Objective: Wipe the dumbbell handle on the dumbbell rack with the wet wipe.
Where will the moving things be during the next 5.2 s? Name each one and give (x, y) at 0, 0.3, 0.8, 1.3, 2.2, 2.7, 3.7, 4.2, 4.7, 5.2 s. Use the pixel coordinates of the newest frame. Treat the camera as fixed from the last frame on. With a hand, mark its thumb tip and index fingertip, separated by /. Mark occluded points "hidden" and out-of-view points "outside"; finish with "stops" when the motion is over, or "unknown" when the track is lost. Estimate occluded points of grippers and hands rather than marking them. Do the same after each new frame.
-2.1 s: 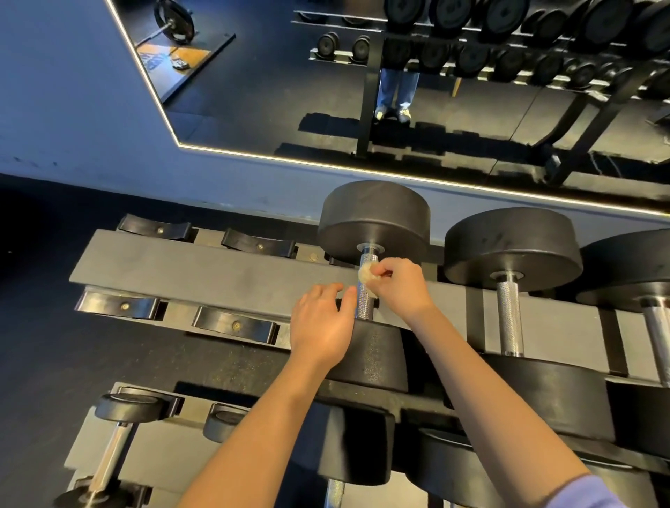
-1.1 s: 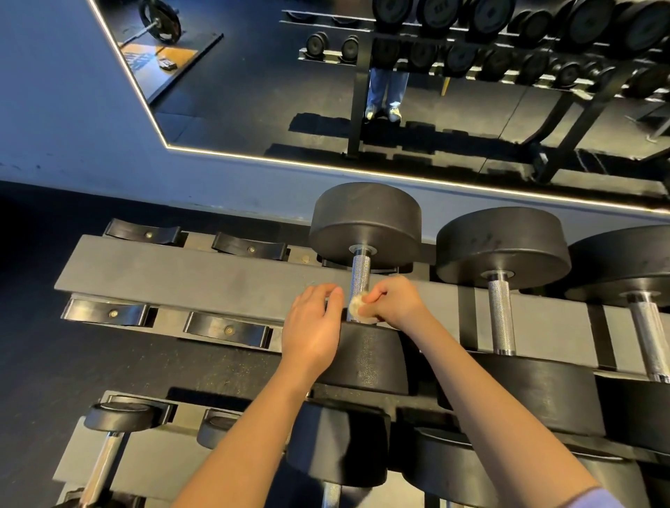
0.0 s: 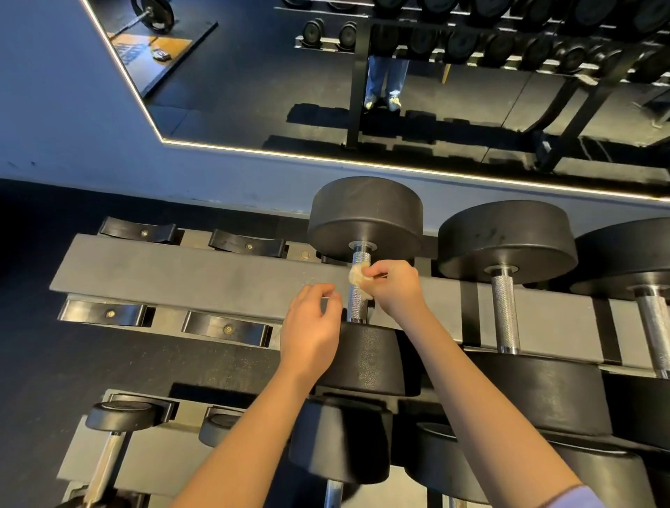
crumpled white wet wipe: (359, 277) (364, 259) (359, 282) (359, 267) (359, 253) (362, 267) (364, 281) (344, 285) (302, 404) outside
left hand: (332, 292)/(336, 281) (332, 291)/(334, 281) (345, 292)/(338, 276) (358, 271)/(357, 263) (352, 255)/(354, 257) (357, 266)/(355, 270) (366, 278)/(354, 278) (335, 285)/(336, 290) (298, 410)/(292, 415) outside
right hand: (362, 281)/(362, 273) (365, 261)/(368, 256) (363, 285)/(364, 277) (371, 277)/(362, 270) (385, 288)/(370, 295) (387, 288)/(371, 294) (391, 290)/(378, 311) (380, 301)/(376, 323) (367, 427)/(392, 382) outside

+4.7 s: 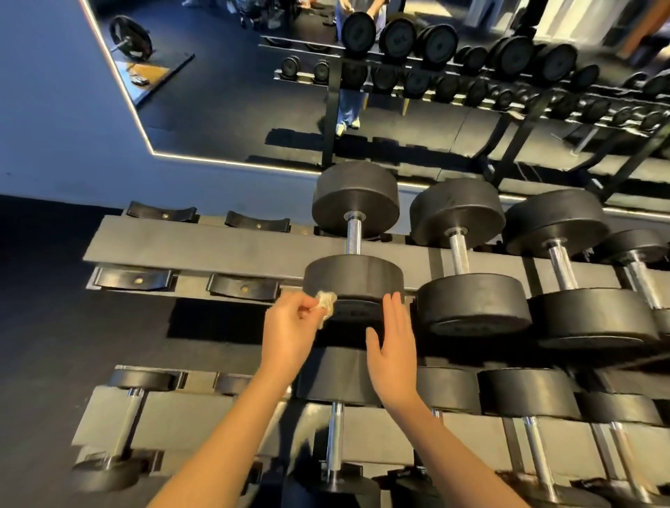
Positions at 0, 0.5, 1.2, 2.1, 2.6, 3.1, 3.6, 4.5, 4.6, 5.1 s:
crumpled white wet wipe: (326, 304) (333, 440) (335, 424) (337, 419) (337, 418) (335, 433) (333, 441) (335, 432) (335, 422) (335, 458)
left hand: (321, 311)/(319, 310) (329, 445)/(327, 450) (334, 425)/(334, 430) (329, 421)/(330, 426) (330, 420)/(329, 425) (330, 433)/(329, 438) (329, 444)/(328, 442) (330, 432)/(328, 435) (330, 422)/(330, 423) (331, 459)/(328, 459)
right hand: (370, 326)/(386, 293) (366, 450)/(367, 432) (348, 478)/(339, 478) (351, 476)/(346, 466) (343, 494)/(359, 463) (344, 493)/(357, 465) (345, 495)/(358, 466) (345, 494)/(356, 469) stops

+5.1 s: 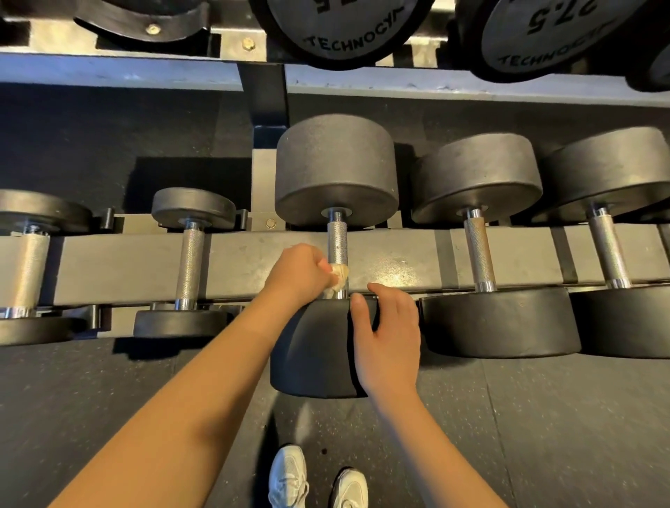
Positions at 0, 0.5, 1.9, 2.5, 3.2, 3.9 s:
crumpled white wet wipe: (338, 275) (355, 254) (345, 240) (342, 241) (339, 244) (338, 284)
left hand: (333, 277)/(328, 278) (342, 245)/(349, 254) (307, 200)/(310, 168) (304, 203)/(311, 169) (294, 213)/(309, 172) (292, 222)/(300, 185)
right hand: (357, 295)/(365, 282) (364, 251)/(358, 240) (351, 241)/(349, 237) (342, 236)/(340, 237) (344, 242)/(344, 249) (349, 280)/(344, 283)

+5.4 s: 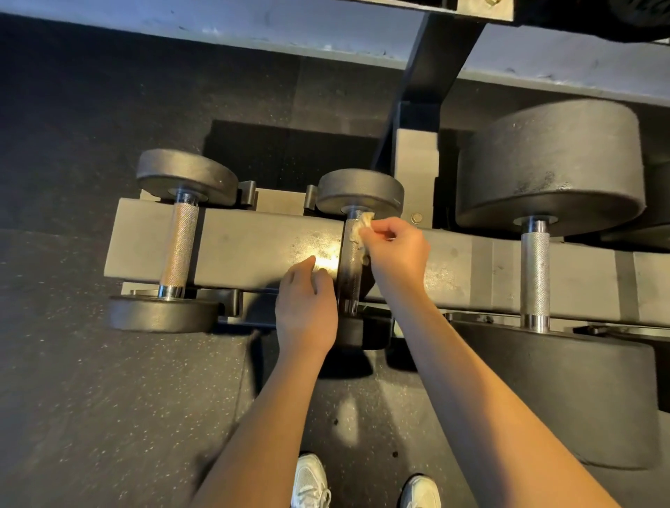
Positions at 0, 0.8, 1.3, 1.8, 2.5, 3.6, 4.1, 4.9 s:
crumpled white wet wipe: (361, 229) (350, 266) (356, 254) (355, 229) (346, 270) (349, 251) (346, 271) (277, 265)
left hand: (317, 266)/(310, 249) (317, 264)/(314, 251) (322, 264)/(319, 251) (299, 270)/(296, 242) (300, 273)/(299, 245) (342, 248)/(342, 255) (346, 259)/(338, 277) (287, 256)/(277, 270)
right hand: (364, 227)/(362, 227) (354, 269)/(349, 267) (359, 258)/(357, 267) (355, 230)/(356, 232) (349, 270)/(350, 269) (371, 269)/(381, 252) (371, 270)/(381, 254) (338, 271)/(336, 259)

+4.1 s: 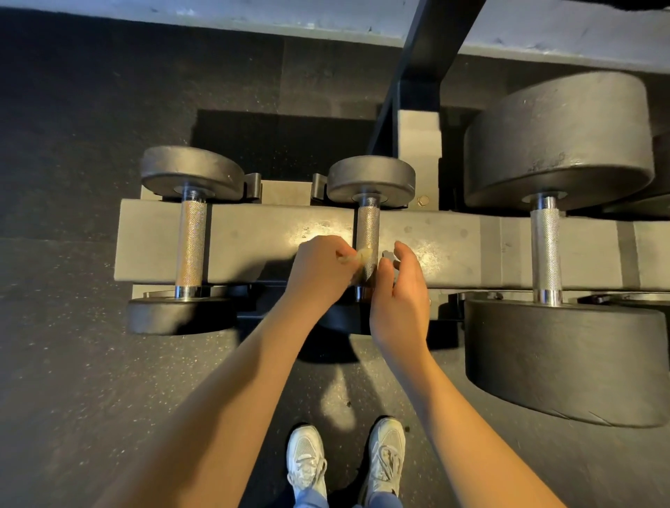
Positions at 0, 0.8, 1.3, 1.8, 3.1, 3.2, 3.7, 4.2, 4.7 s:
crumpled white wet wipe: (361, 259) (295, 258) (183, 206) (176, 202) (176, 249) (178, 231) (170, 250) (183, 223) (194, 209)
left hand: (360, 247)/(353, 266) (305, 249)/(295, 263) (178, 203)/(183, 210) (177, 198)/(173, 197) (180, 242)/(173, 241) (180, 222)/(175, 223) (172, 247)/(160, 257) (162, 216)/(172, 232) (153, 245)/(156, 237)
right hand: (388, 257)/(394, 239) (356, 260)/(351, 248) (230, 252)/(243, 229) (234, 272)/(247, 235) (240, 278)/(245, 236) (240, 278)/(245, 236) (246, 271)/(246, 239) (189, 219)/(187, 216) (197, 207)/(197, 204)

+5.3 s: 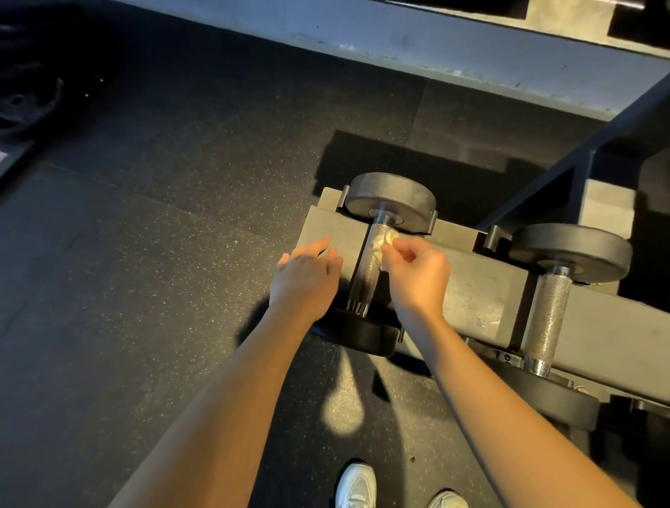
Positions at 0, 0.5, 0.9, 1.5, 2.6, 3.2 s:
crumpled white wet wipe: (385, 243) (385, 243) (388, 230) (378, 260) (446, 466) hidden
left hand: (334, 253)/(328, 256) (331, 252)/(327, 261) (334, 251)/(329, 256) (331, 251)/(327, 235) (212, 492)/(257, 470) unknown
right hand: (386, 244)/(383, 244) (385, 246)/(383, 248) (390, 230)/(389, 229) (377, 260)/(379, 250) (447, 441)/(427, 424) unknown

